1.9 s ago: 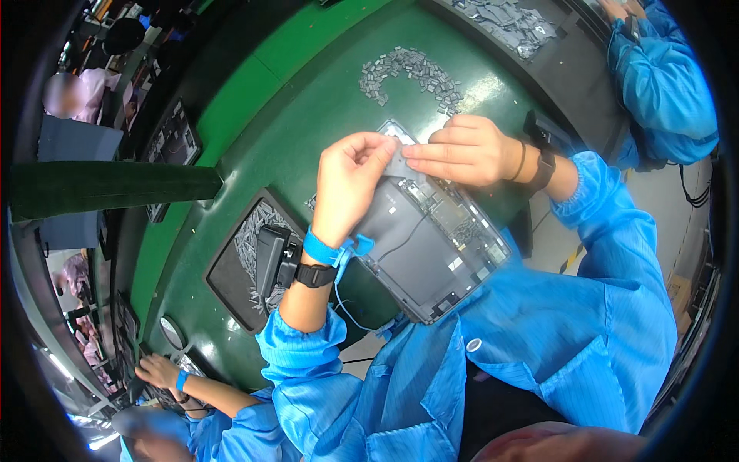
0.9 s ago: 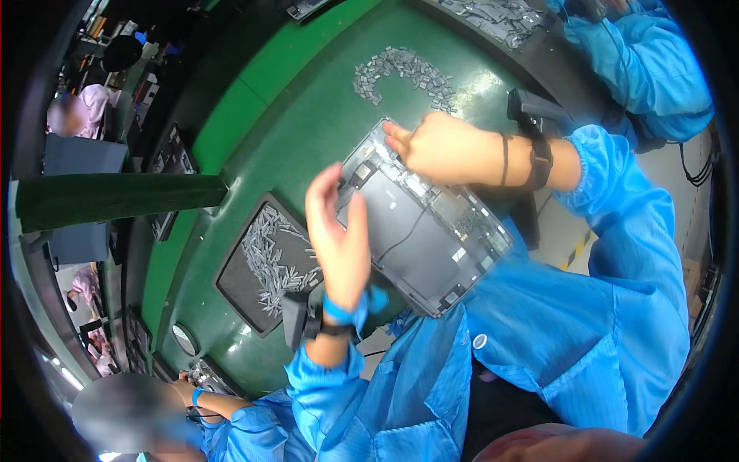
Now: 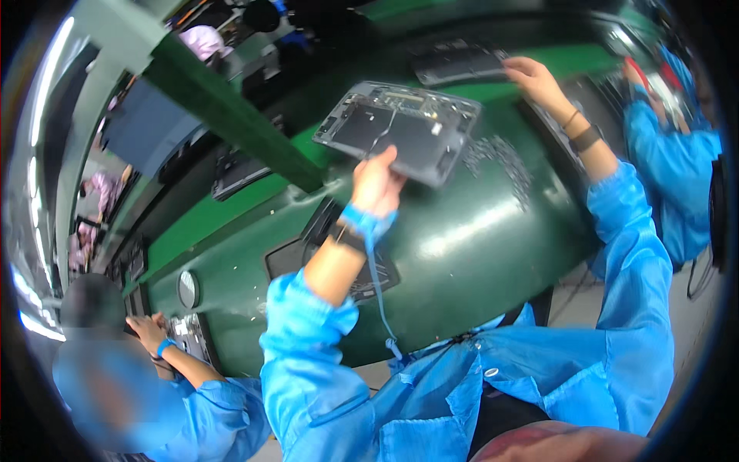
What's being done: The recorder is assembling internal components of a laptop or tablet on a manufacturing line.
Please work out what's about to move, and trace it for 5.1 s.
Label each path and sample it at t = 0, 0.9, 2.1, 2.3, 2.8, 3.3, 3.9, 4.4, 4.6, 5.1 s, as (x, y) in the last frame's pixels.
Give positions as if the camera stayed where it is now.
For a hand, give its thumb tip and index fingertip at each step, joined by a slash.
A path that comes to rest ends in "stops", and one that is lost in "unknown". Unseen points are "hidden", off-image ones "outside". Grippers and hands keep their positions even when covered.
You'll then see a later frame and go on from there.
open tablet chassis: (398, 129) (346, 128) stops
open tablet chassis: (460, 64) (463, 78) (470, 263) (455, 272) (461, 269) stops
left hand: (392, 145)/(395, 141) (477, 95)/(468, 104) (447, 210)/(439, 193) (438, 206)/(430, 195) (444, 208)/(439, 194) (444, 222)/(441, 209) (334, 258)/(331, 255) (356, 256)/(355, 249) (345, 261)/(342, 256) (359, 254)/(357, 251)
right hand: (511, 73)/(507, 63) (517, 89)/(514, 89) (490, 220)/(481, 205) (468, 212)/(462, 196) (478, 225)/(469, 210) (506, 254)/(504, 247) (509, 204)/(506, 196) (503, 192)/(501, 191) (482, 191)/(482, 189) (477, 194)/(479, 189)

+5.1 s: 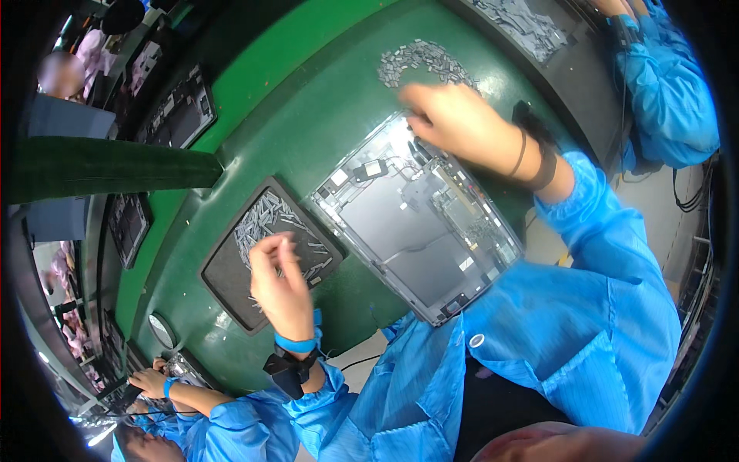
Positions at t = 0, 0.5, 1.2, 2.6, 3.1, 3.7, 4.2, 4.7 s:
small gray cover plate: (419, 194) (419, 194) (419, 194) (419, 194) (419, 194) (419, 194) (419, 194) (411, 147)
thin gray strip: hidden (402, 216) (385, 200) (387, 125) hidden hidden hidden hidden
left hand: (288, 244)/(285, 240) (395, 232)/(394, 220) (382, 213)/(361, 187) (377, 133)/(376, 125) (385, 132)/(383, 126) (383, 137)/(378, 135) (417, 204)/(396, 187) (404, 147)/(402, 139)
right hand: (414, 120)/(414, 112) (414, 127)/(412, 120) (420, 118)/(413, 108) (408, 127)/(408, 120) (403, 119)/(402, 113) (405, 126)/(411, 117) (408, 124)/(412, 115) (455, 160)/(433, 155)

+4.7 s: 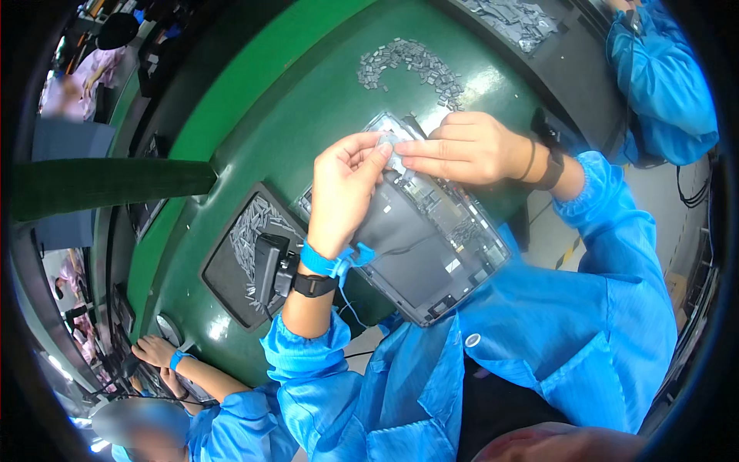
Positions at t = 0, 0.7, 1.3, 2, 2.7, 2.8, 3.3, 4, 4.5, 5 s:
open tablet chassis: (406, 218) (406, 218) (406, 218) (299, 131) (212, 71) (213, 68) (171, 113) stops
open tablet chassis: hidden hidden hidden outside outside outside outside (409, 227) (393, 233) (400, 224)
small gray cover plate: (391, 148) (381, 134) (387, 133) hidden hidden hidden hidden hidden hidden hidden
left hand: (385, 148)/(385, 139) (365, 137)/(363, 126) (360, 279)/(321, 250) (266, 178)/(281, 165) (234, 69)/(238, 73) (240, 71)/(245, 75) (361, 148)/(358, 116) (380, 270)/(366, 235) (355, 278)/(343, 257) (304, 258)/(299, 247)
right hand: (437, 159)/(413, 155) (424, 155)/(407, 141) (449, 157)/(415, 128) (475, 77)/(453, 76) outside outside outside (527, 162)/(521, 154) (413, 161)/(407, 152) (445, 162)/(439, 152)

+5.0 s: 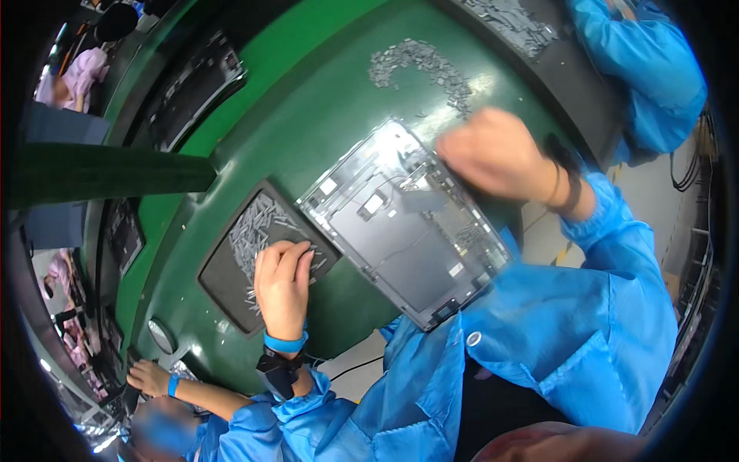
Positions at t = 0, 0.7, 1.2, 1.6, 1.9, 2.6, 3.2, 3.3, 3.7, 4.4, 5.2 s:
thin gray strip: hidden hidden (384, 200) (381, 200) (377, 200) (376, 191) (385, 181) (387, 169) hidden hidden hidden
left hand: (308, 257)/(304, 246) (301, 250)/(297, 242) (376, 211)/(372, 200) (376, 209)/(371, 198) (365, 212)/(363, 198) (368, 198)/(363, 189) (384, 193)/(390, 180) (385, 185)/(390, 173) (344, 149)/(342, 144) (372, 135)/(368, 132) (367, 146)/(361, 141)
right hand: (455, 161)/(449, 151) (419, 113)/(422, 107) (401, 119)/(404, 114) (414, 120)/(408, 112) (405, 126)/(410, 121) (385, 193)/(377, 184) (397, 177)/(381, 177) (398, 156)/(383, 157) (400, 126)/(395, 119) (394, 124)/(394, 118) (389, 131)/(393, 122)

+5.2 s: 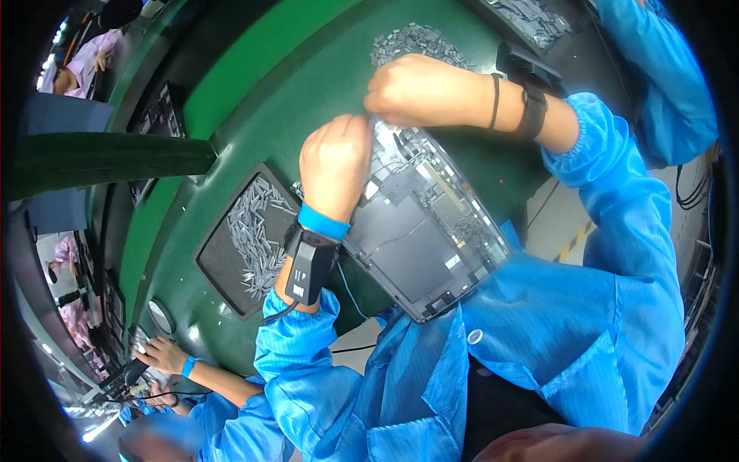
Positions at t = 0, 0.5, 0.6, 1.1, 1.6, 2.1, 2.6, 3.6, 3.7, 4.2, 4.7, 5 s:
open tablet chassis: (404, 217) (404, 217) (404, 217) (404, 217) (404, 217) (404, 217) (404, 217) (418, 208) (417, 213) (283, 31) (240, 23) (214, 46)
small gray cover plate: (401, 185) (407, 177) (419, 167) (391, 121) (391, 118) (399, 115) (399, 115) hidden hidden hidden hidden hidden
left hand: (367, 129)/(361, 124) (397, 193)/(385, 174) (398, 175)/(389, 161) (365, 121)/(366, 107) (371, 122)/(371, 111) (361, 151)/(364, 120) (393, 148)/(404, 122) (382, 278)/(362, 239) (384, 263)/(375, 236) (259, 78)/(268, 75) (259, 34)/(268, 40) (300, 34)/(313, 34)
right hand: (391, 114)/(395, 105) (444, 160)/(431, 150) (453, 165)/(439, 158) (428, 141)/(414, 127) (431, 143)/(408, 125) (455, 108)/(436, 99) (426, 138)/(433, 130) (458, 193)/(450, 128) (460, 197)/(451, 137) outside outside outside

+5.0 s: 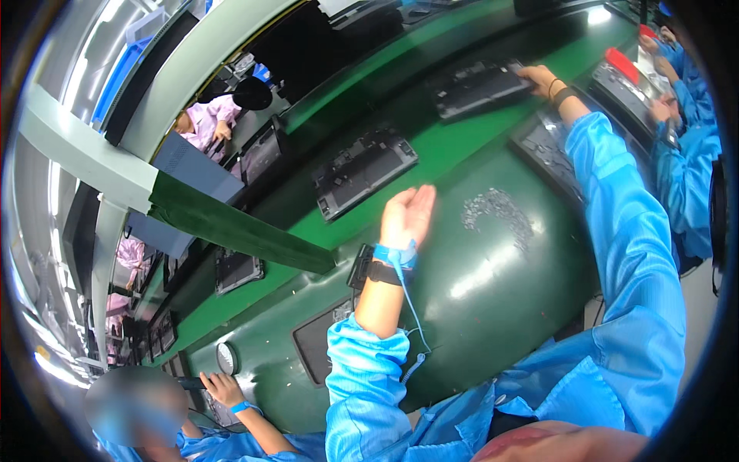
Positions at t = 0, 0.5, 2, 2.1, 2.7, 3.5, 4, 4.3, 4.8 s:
open tablet chassis: (482, 89) (474, 223) (473, 326) stops
thin gray strip: hidden hidden hidden hidden hidden (431, 307) (446, 305) (443, 294) (461, 254)
left hand: (411, 188)/(419, 187) (472, 248)/(462, 230) (388, 376)/(389, 375) (385, 375)/(387, 374) (362, 343)/(362, 335) (425, 315)/(422, 303) (442, 310)/(443, 301) (441, 302)/(437, 283) (447, 273)/(444, 259)
right hand: (514, 71)/(517, 74) (552, 247)/(539, 235) (522, 245)/(522, 241) (520, 245)/(521, 241) (501, 249)/(499, 242) (488, 249)/(487, 241) (484, 254)/(481, 245) (477, 262)/(474, 251) (473, 243)/(471, 243)

